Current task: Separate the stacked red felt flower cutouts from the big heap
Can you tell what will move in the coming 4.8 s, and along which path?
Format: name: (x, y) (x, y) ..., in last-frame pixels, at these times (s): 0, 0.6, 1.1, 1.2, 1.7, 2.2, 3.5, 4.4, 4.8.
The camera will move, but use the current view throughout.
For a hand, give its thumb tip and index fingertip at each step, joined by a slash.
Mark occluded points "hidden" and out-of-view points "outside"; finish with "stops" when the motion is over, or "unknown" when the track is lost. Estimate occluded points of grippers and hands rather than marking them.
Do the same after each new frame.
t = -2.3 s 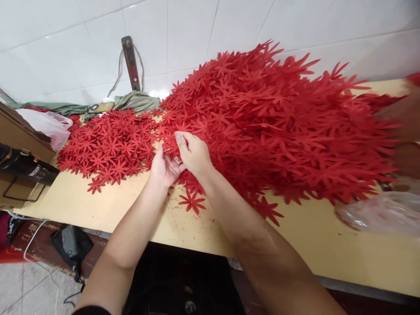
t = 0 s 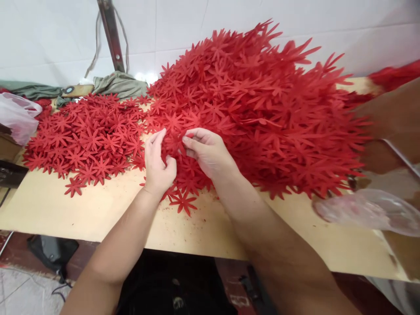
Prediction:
stack of red felt flower cutouts: (174, 143) (179, 145) (183, 148) (185, 148) (180, 149) (183, 149) (175, 146) (179, 146) (182, 142)
left hand: (170, 156)/(169, 130) (175, 147)/(174, 141) (185, 150)/(185, 143) (186, 151)/(184, 142) (180, 149)/(176, 142) (190, 159)/(182, 142) (165, 141)/(163, 146) (163, 140)/(156, 132) (182, 149)/(177, 139)
right hand: (180, 140)/(186, 137) (173, 153)/(177, 146) (177, 143)/(188, 154) (179, 139)/(187, 154) (178, 144)/(185, 153) (185, 137)/(188, 148) (174, 152)/(179, 146) (177, 145)/(186, 152) (179, 145)/(183, 151)

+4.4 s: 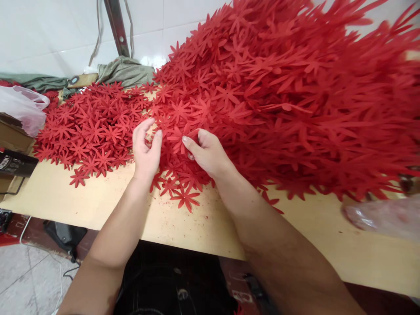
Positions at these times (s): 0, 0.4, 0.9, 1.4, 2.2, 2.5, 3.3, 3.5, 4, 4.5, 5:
stack of red felt flower cutouts: (180, 137) (184, 133) (174, 137) (179, 142) (166, 131) (138, 128) (167, 144) (171, 142) (167, 140) (169, 139) (185, 136)
red felt flower cutout: hidden hidden hidden hidden (183, 135) (203, 123) hidden hidden hidden hidden hidden
left hand: (162, 131)/(157, 123) (183, 141)/(179, 130) (170, 136)/(167, 137) (178, 137)/(173, 142) (165, 134)/(160, 136) (140, 132)/(136, 133) (168, 132)/(165, 140) (172, 134)/(166, 137) (170, 132)/(168, 136) (173, 130)/(175, 132) (193, 142)/(189, 139)
right hand: (178, 137)/(188, 144) (179, 137)/(185, 143) (182, 141)/(178, 134) (180, 140)/(188, 144) (190, 126)/(189, 136) (203, 122)/(207, 120) (195, 125)/(203, 124) (191, 126)/(196, 123) (182, 133)/(166, 119) (191, 119)/(191, 134) (192, 123)/(194, 136)

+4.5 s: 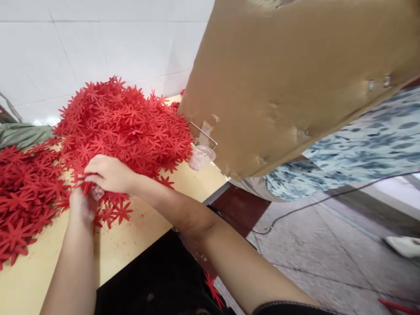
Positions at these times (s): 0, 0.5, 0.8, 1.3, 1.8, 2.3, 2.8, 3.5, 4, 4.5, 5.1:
stack of red felt flower cutouts: (85, 181) (97, 174) (98, 174) (99, 181) (97, 173) (100, 180) (89, 180) (99, 182) (103, 187) (102, 185) (102, 181)
left hand: (89, 173)/(90, 174) (103, 175)/(101, 174) (98, 173)/(99, 176) (99, 173)/(99, 177) (99, 172)/(98, 180) (98, 171)/(98, 177) (92, 173)/(91, 182) (101, 176)/(97, 182) (101, 178)/(103, 190) (106, 180)/(108, 188) (104, 178)/(103, 183)
right hand: (87, 164)/(97, 171) (97, 164)/(104, 171) (99, 169)/(97, 166) (122, 139)/(128, 142) (89, 169)/(92, 167) (112, 134)/(115, 137) (87, 179)/(87, 174) (115, 153)/(115, 153) (101, 186)/(99, 181) unknown

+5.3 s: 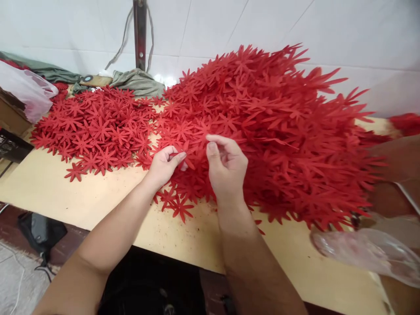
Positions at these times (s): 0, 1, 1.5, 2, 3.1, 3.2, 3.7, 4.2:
stack of red felt flower cutouts: (187, 153) (194, 156) (187, 157) (187, 155) (196, 157) (196, 157) (188, 152) (194, 156)
left hand: (190, 152)/(183, 158) (197, 153)/(189, 163) (188, 149)/(180, 163) (187, 146)/(178, 162) (192, 152)/(185, 159) (195, 153)/(185, 162) (185, 152)/(180, 151) (188, 155)/(190, 155)
right hand: (204, 147)/(204, 140) (201, 145)/(197, 158) (188, 154)/(188, 152) (193, 153)/(195, 152) (204, 147)/(205, 154) (204, 145)/(205, 154) (215, 143)/(220, 144) (202, 147)/(212, 146)

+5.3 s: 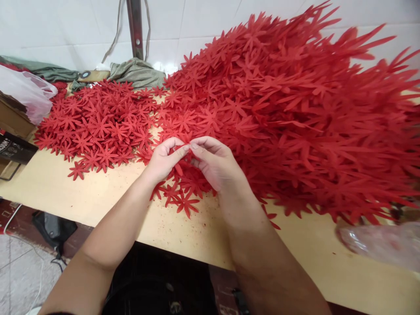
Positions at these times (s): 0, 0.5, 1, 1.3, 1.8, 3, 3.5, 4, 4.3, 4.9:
stack of red felt flower cutouts: (188, 149) (192, 147) (172, 137) (180, 142) (180, 144) (179, 143) (180, 146) (181, 144) (189, 144) (186, 143)
red felt flower cutout: hidden hidden (217, 136) (209, 134) (199, 140) hidden hidden hidden hidden hidden
left hand: (195, 145)/(184, 152) (192, 144)/(182, 150) (174, 132)/(166, 141) (185, 140)/(176, 144) (178, 136)/(172, 141) (176, 136)/(175, 131) (183, 140)/(181, 135) (185, 144)/(184, 128) (186, 149)/(188, 134) (188, 144)/(188, 132)
right hand: (190, 147)/(193, 146) (204, 138)/(211, 142) (216, 132)/(224, 139) (222, 121)/(213, 138) (202, 134)/(204, 146) (196, 141)/(209, 127) (180, 150)/(181, 146) (178, 151)/(182, 145) (194, 141)/(192, 144) (181, 151)/(185, 150)

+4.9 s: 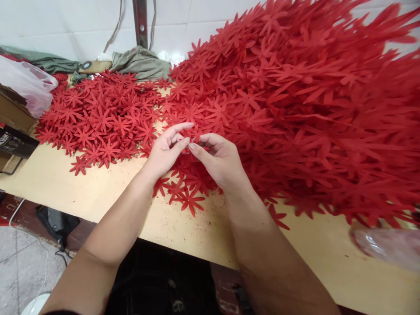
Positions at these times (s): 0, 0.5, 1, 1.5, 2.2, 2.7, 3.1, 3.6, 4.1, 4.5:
stack of red felt flower cutouts: (193, 137) (182, 136) (161, 113) (158, 119) (191, 137) (196, 141) (201, 140) (190, 139) (182, 137) (158, 124)
red felt flower cutout: hidden (224, 135) (220, 123) (216, 131) hidden hidden hidden hidden hidden hidden
left hand: (195, 138)/(195, 126) (177, 123)/(175, 114) (161, 115)/(154, 107) (158, 121)/(151, 109) (186, 138)/(183, 131) (189, 142)/(189, 135) (203, 145)/(198, 135) (183, 132)/(182, 132) (176, 128)/(171, 122) (151, 117)/(149, 116)
right hand: (187, 146)/(191, 145) (224, 126)/(230, 133) (221, 124)/(229, 121) (220, 127)/(229, 125) (186, 141)/(192, 133) (191, 141)/(195, 143) (196, 132)/(199, 148) (186, 142)/(187, 144) (178, 145)/(185, 146) (199, 139)/(205, 142)

